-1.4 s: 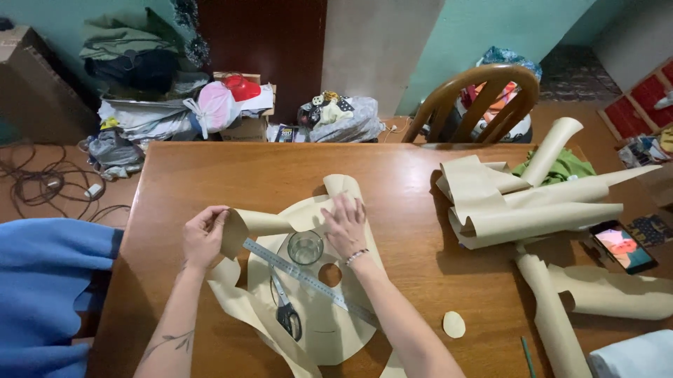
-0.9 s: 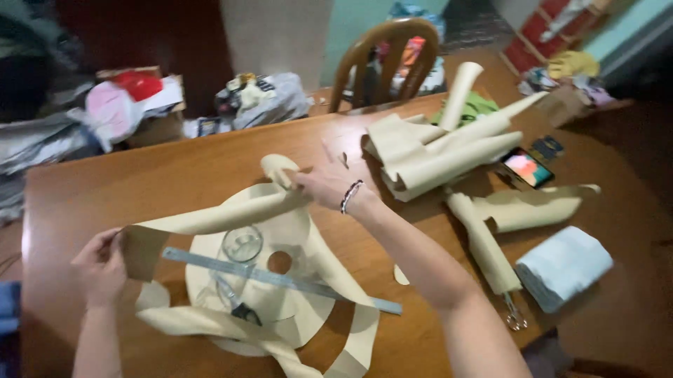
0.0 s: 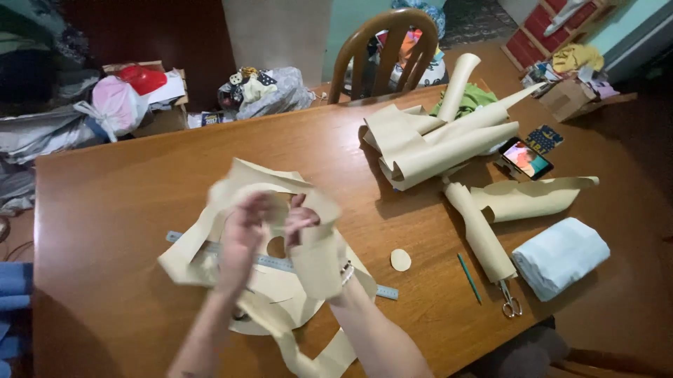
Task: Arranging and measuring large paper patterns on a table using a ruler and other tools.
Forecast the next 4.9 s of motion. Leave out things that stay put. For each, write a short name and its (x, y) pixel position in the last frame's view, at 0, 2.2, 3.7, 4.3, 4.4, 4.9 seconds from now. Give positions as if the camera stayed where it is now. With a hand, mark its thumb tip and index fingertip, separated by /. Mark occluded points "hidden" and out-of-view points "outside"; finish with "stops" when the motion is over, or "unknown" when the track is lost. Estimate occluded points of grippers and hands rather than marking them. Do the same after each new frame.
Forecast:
beige spiral-cut paper pattern: (268, 257) (303, 263) (303, 271) (295, 273) (293, 271) (288, 270)
left hand: (273, 225)/(265, 191) outside (264, 338)/(259, 326) (183, 342)/(207, 316) (210, 326)/(216, 316) (200, 321)/(194, 316)
right hand: (317, 210)/(303, 190) (362, 217)/(348, 207) (279, 341)/(284, 316) (234, 367)/(219, 338) (225, 371)/(215, 344) (241, 367)/(227, 351)

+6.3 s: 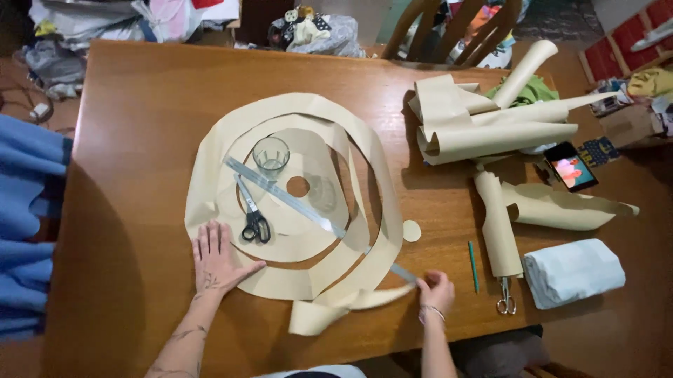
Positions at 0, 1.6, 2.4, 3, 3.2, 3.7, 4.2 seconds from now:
beige spiral-cut paper pattern: (298, 205) (314, 211) (297, 206) (295, 204) (296, 203) (297, 205) (299, 208)
long steel ruler: (321, 220) (495, 286) (263, 198) (262, 192) (269, 198) stops
left hand: (265, 264)/(222, 222) (309, 263)/(275, 222) (261, 259)/(216, 220) (253, 244)/(215, 207) (251, 234)/(215, 206) (334, 349)/(332, 284) (270, 316)/(271, 304)
right hand: (418, 282)/(429, 276) outside (334, 255)/(335, 240) (335, 252)/(334, 242) (358, 240)/(361, 228) (381, 250)/(377, 244) (366, 253)/(371, 241)

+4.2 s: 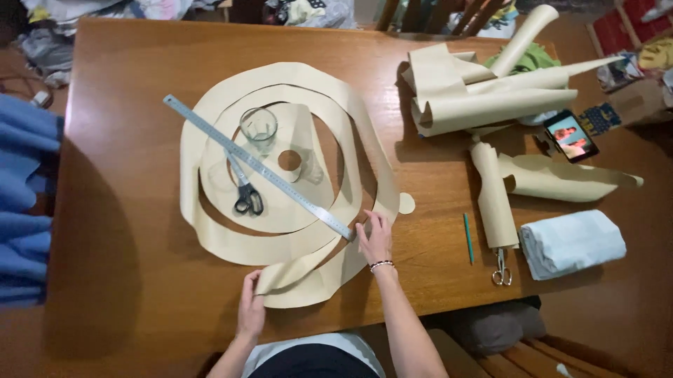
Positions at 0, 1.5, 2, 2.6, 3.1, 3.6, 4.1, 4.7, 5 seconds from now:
beige spiral-cut paper pattern: (289, 181) (281, 184) (281, 184) (277, 184) (274, 185) (267, 187) (266, 190) (270, 180) (274, 181)
clear drinking glass: (259, 128) (259, 128) (259, 128) (259, 128) (259, 128) (254, 126) (223, 168) (212, 182) (185, 194)
left hand: (264, 285)/(265, 274) (193, 255)/(169, 243) (190, 242)/(184, 235) (223, 238)/(188, 219) (226, 243)/(190, 222) (220, 247)/(196, 221) (222, 247)/(196, 219) (224, 249)/(200, 229) (222, 249)/(198, 224)
right hand: (359, 223)/(364, 212) (311, 252)/(317, 235) (237, 299)/(228, 263) (238, 289)/(231, 259) (248, 219)/(257, 194) (236, 142)/(268, 108) (222, 201)/(196, 160) (187, 210)/(190, 206) (178, 209)/(144, 171)

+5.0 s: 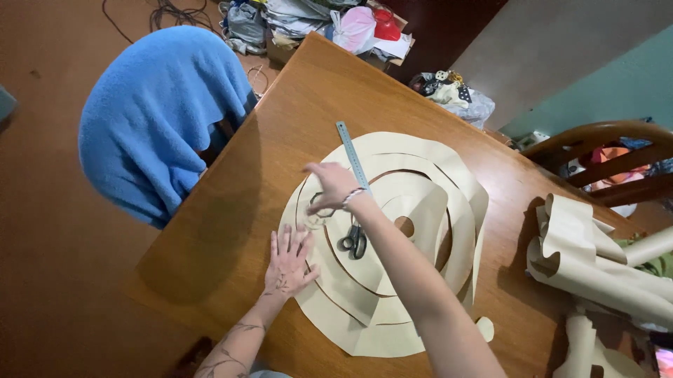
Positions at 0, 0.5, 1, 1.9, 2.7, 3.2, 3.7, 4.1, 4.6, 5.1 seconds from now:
long steel ruler: (360, 176) (360, 176) (360, 176) (360, 176) (360, 176) (360, 176) (401, 224) (410, 225) stops
clear drinking glass: (321, 206) (319, 202) (308, 200) stops
black-handled scissors: (355, 237) (355, 237) (355, 237) (355, 237) (337, 200) (338, 208) stops
left hand: (315, 266)/(311, 234) (318, 267)/(313, 232) (317, 267)/(313, 230) (342, 297)/(342, 266) (339, 288)/(322, 266) (325, 296)/(320, 270) (360, 335)/(361, 299) (379, 343)/(393, 309) (376, 341)/(390, 305) (357, 290)/(360, 254)
right hand: (309, 216)/(303, 171) (313, 220)/(314, 187) (301, 223)/(303, 180) (364, 263)/(364, 260) (336, 212)/(342, 202) (381, 243)/(380, 244) (446, 324)/(448, 317) (407, 263)/(423, 248) (413, 264)/(435, 247) (412, 268)/(434, 248)

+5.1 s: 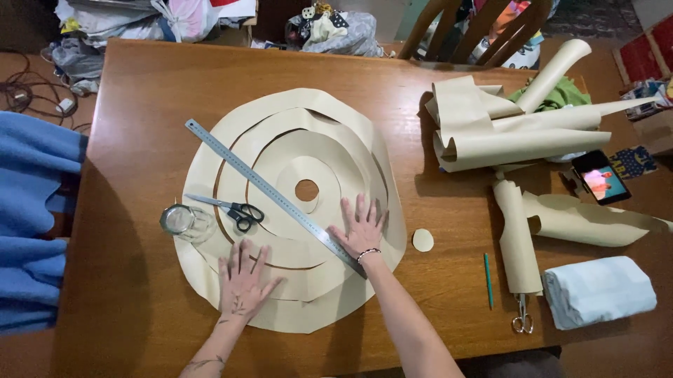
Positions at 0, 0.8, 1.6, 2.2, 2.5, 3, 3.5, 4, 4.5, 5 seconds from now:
silver metal scissors: (523, 314) (523, 314) (523, 314) (523, 314) (523, 314) (523, 314) (518, 300) (518, 349) (361, 198) (376, 187)
left hand: (281, 279)/(266, 244) (296, 262)/(275, 233) (303, 237)/(279, 209) (337, 316)/(330, 285) (332, 324)/(330, 297) (352, 332)/(346, 307) (348, 287)/(324, 260) (383, 229)/(363, 200) (374, 231)/(362, 208) (392, 225)/(364, 200)
right hand: (330, 227)/(345, 197) (346, 226)/(363, 201) (348, 223)/(366, 200) (362, 288)/(361, 280) (407, 302)/(402, 300) (455, 318)/(458, 313) (511, 305)/(520, 304) (504, 346)/(508, 353) (365, 208)/(365, 197) (381, 195)/(377, 184)

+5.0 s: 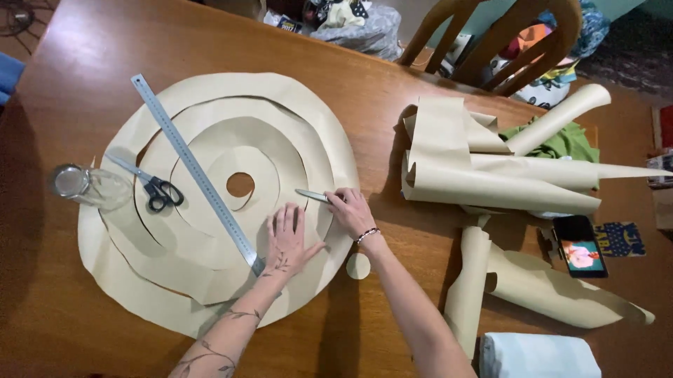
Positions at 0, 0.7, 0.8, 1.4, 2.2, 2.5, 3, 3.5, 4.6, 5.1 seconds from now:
left hand: (325, 244)/(301, 209) (325, 331)/(317, 292) (311, 352)/(309, 320) (100, 327)/(39, 290) (77, 312)/(38, 276) (113, 297)/(95, 260) (117, 291)/(103, 252) (116, 296)/(84, 224) (108, 295)/(83, 224) (106, 297)/(85, 225)
right hand: (328, 207)/(326, 195) (347, 278)/(338, 276) (337, 281)/(328, 278) (289, 334)/(327, 322) (270, 343)/(328, 332) (194, 351)/(213, 324) (186, 353)/(202, 325) (190, 353)/(204, 324) (168, 319)/(191, 282) (172, 319)/(192, 282)

